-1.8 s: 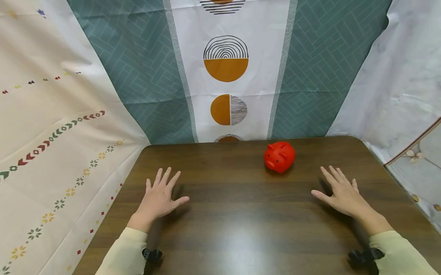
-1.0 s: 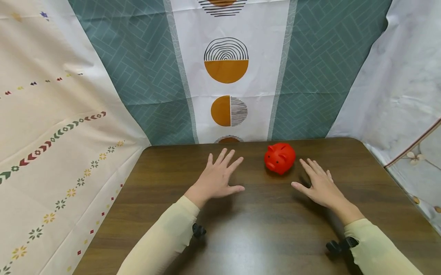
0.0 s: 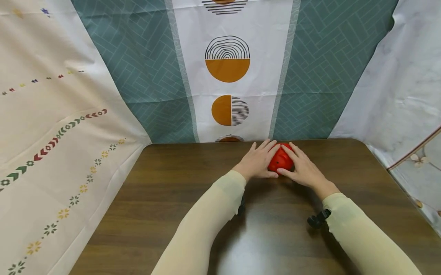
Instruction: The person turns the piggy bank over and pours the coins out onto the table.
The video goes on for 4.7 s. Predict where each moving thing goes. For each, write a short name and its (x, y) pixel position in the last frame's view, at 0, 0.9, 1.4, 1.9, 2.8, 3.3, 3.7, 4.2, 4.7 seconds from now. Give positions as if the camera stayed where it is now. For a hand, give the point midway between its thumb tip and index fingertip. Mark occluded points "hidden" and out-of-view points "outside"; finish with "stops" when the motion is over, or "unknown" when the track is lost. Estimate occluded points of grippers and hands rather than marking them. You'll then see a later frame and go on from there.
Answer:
red piggy bank: (281, 158) (279, 158) (276, 161) (272, 163) (263, 172) (259, 174) (256, 175) (252, 173) (249, 174)
left hand: (278, 160) (275, 160) (272, 163) (270, 166) (260, 175) (256, 178) (252, 180) (248, 178) (246, 180)
right hand: (279, 158) (275, 158) (272, 161) (269, 164) (260, 172) (257, 174) (254, 175) stops

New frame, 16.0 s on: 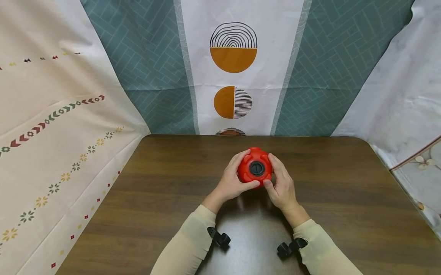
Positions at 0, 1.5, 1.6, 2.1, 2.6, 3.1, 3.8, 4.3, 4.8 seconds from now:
right hand: (265, 168) (256, 172) stops

